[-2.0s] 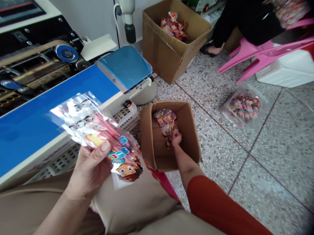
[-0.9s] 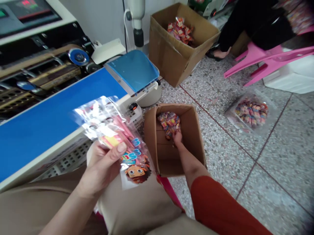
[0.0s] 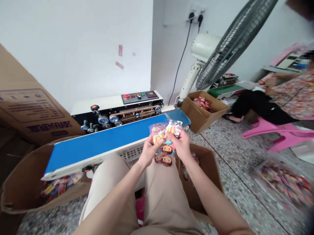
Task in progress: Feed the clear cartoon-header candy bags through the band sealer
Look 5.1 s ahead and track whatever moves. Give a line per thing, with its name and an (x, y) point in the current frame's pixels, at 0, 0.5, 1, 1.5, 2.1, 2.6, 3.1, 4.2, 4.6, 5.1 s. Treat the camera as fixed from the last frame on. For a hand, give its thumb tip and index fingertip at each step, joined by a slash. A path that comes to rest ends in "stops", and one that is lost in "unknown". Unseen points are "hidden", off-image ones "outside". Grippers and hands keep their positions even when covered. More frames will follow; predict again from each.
bunch of cartoon candy bags: (159, 142) (147, 138) (143, 129) (146, 128) (146, 127) (143, 127) (144, 125) (143, 126) (145, 129) (144, 128)
small bunch of cartoon candy bags: (170, 138) (152, 135) (150, 127) hidden hidden hidden hidden hidden hidden hidden
cartoon bag of pink and yellow candy: hidden hidden hidden (153, 115) (154, 116) (165, 113) (159, 118) (87, 133) (87, 133) hidden
cartoon bag of orange candy: hidden hidden hidden hidden hidden hidden hidden hidden (152, 118) (165, 114)
left hand: (165, 140)/(163, 132) (151, 139)/(149, 131) (145, 129)/(145, 125) (151, 128)/(150, 124) (149, 127)/(149, 124) (145, 126)/(144, 124) (145, 126)/(144, 123) (146, 125)/(146, 122) (150, 126)/(150, 124) (146, 123)/(146, 124)
right hand: (168, 133)/(170, 130) (161, 127)/(161, 123) (157, 121)/(156, 123) (161, 113)/(161, 116) (158, 112)/(158, 114) (172, 111)/(172, 114) (161, 112)/(161, 115) (158, 110)/(157, 113) (156, 111)/(156, 115) (168, 108)/(169, 112)

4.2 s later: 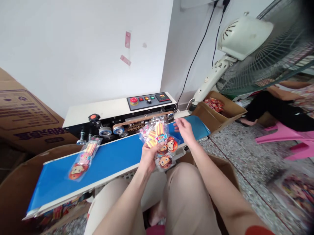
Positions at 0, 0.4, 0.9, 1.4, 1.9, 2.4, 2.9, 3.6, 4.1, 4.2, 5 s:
bunch of cartoon candy bags: (159, 142) (162, 147) (160, 145) (161, 148) (161, 149) (160, 145) (158, 148) (159, 146) (161, 147) stops
cartoon bag of orange candy: hidden (172, 135) (185, 127) (169, 133) (135, 144) (135, 144) hidden hidden hidden hidden hidden
candy bag with red-haired cartoon: hidden hidden hidden hidden (181, 133) (169, 134) (127, 149) (127, 149) hidden hidden hidden
cartoon bag of pink and yellow candy: hidden hidden hidden hidden hidden hidden (169, 139) (165, 134) (127, 146) stops
cartoon bag of pink candy: hidden hidden hidden hidden hidden hidden hidden hidden (179, 132) (182, 128) (178, 126)
right hand: (175, 120)/(173, 122) (177, 125)/(176, 129) (189, 118)/(188, 122) (173, 122)/(173, 123) (183, 126)/(183, 128) (169, 126)/(170, 127) (173, 132)/(171, 135) (171, 126)/(170, 129) (183, 125)/(185, 127) (186, 122)/(188, 125) (182, 121)/(182, 122)

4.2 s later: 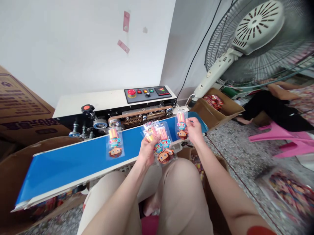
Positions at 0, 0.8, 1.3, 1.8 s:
cartoon bag of pink candy: (182, 124) (177, 121) (144, 128) (144, 128)
cartoon bag of pink candy: hidden hidden (179, 130) (164, 127)
right hand: (185, 118)/(187, 121) (181, 116)/(181, 118) (179, 119)/(180, 123) (171, 118)/(171, 121)

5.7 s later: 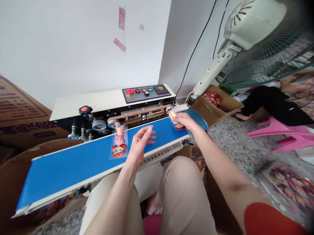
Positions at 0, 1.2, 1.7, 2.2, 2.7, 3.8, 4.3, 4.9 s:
candy bag with red-haired cartoon: hidden hidden hidden (231, 163) (240, 174) (212, 125) (184, 125) (165, 138)
right hand: (172, 119)/(175, 119) (204, 173)/(207, 174) (205, 172)/(206, 175) (221, 163)/(221, 163) (221, 172)/(217, 170) (195, 123)/(195, 125) (177, 119)/(178, 118) (207, 163)/(206, 162)

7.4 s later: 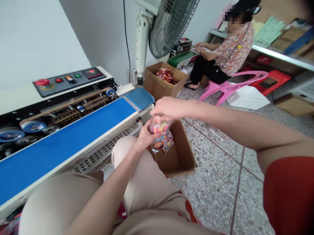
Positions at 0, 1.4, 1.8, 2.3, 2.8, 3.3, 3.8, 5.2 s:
stack of cartoon candy bags: (161, 133) (106, 128) (92, 123) (88, 120) (91, 121) (90, 121) (91, 120) (87, 120)
cartoon bag of orange candy: hidden hidden (119, 106) (115, 104) (60, 129) (60, 129) (60, 129) hidden
cartoon bag of yellow candy: hidden hidden hidden hidden (112, 105) (111, 111) (57, 131) hidden
cartoon bag of pink and orange candy: hidden hidden hidden hidden hidden hidden (119, 100) outside
left hand: (165, 133)/(159, 120) (107, 128)/(109, 121) (93, 122)/(97, 119) (86, 119)/(91, 116) (88, 117)/(93, 115) stops
right hand: (156, 121)/(158, 119) (119, 117)/(117, 116) (115, 103)/(119, 104) (114, 100)/(117, 97) (116, 98)/(120, 101) (110, 97)/(113, 99) (121, 95)/(127, 101) (120, 96)/(123, 99)

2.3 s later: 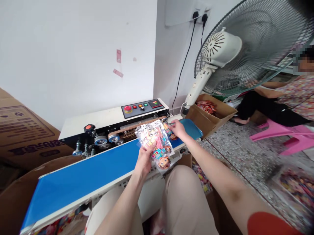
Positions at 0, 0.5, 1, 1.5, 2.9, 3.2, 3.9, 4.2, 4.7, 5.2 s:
cartoon bag of orange candy: (170, 131) (136, 146) (136, 146) (136, 146) hidden hidden hidden hidden hidden hidden
cartoon bag of yellow candy: hidden (173, 134) (168, 137) (134, 147) hidden hidden hidden hidden hidden hidden
cartoon bag of pink and orange candy: hidden hidden hidden (178, 130) (91, 165) (91, 165) hidden hidden hidden hidden
cartoon bag of pink candy: hidden hidden hidden hidden (173, 137) (171, 129) (131, 148) (131, 148) (131, 148) hidden
cartoon bag of yellow and pink candy: hidden hidden hidden hidden hidden hidden hidden (164, 134) (133, 147) (133, 147)
cartoon bag of yellow candy: hidden hidden hidden hidden hidden hidden hidden hidden (177, 131) (154, 140)
right hand: (169, 126)/(171, 124) (176, 127)/(176, 130) (169, 124)/(169, 126) (177, 123)/(180, 129) (179, 126)/(179, 128) (173, 121)/(173, 122) unknown

